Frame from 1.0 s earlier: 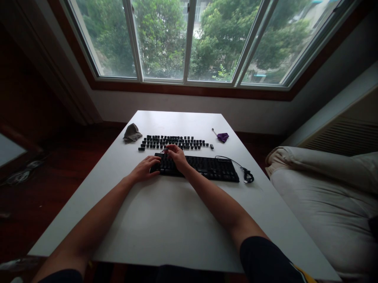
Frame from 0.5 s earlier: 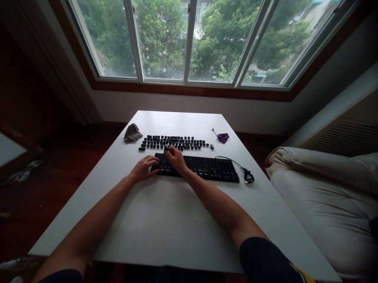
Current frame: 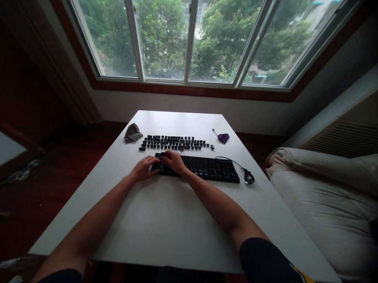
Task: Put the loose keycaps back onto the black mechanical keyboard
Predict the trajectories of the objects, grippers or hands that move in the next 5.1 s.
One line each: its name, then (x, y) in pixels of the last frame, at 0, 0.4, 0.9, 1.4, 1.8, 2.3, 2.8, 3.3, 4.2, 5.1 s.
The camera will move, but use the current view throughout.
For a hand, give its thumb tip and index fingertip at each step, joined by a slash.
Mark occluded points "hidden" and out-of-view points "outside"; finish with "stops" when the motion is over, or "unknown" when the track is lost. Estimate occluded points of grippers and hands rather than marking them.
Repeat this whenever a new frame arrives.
left hand: (158, 170)/(161, 164) (158, 170)/(161, 164) (159, 171)/(162, 164) (159, 164)/(160, 161) (159, 166)/(160, 162) (159, 166)/(160, 158) (160, 166)/(162, 162) (160, 166)/(162, 163) (159, 163)/(161, 160) (148, 148)/(149, 145)

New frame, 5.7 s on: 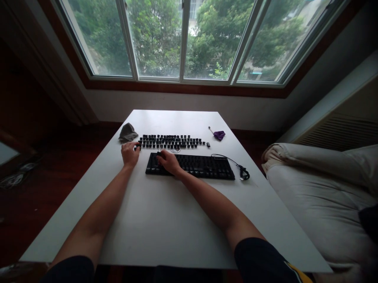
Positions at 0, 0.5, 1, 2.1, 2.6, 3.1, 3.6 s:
left hand: (139, 147)/(139, 144) (142, 150)/(144, 147) (142, 151)/(144, 147) (143, 153)/(143, 151) stops

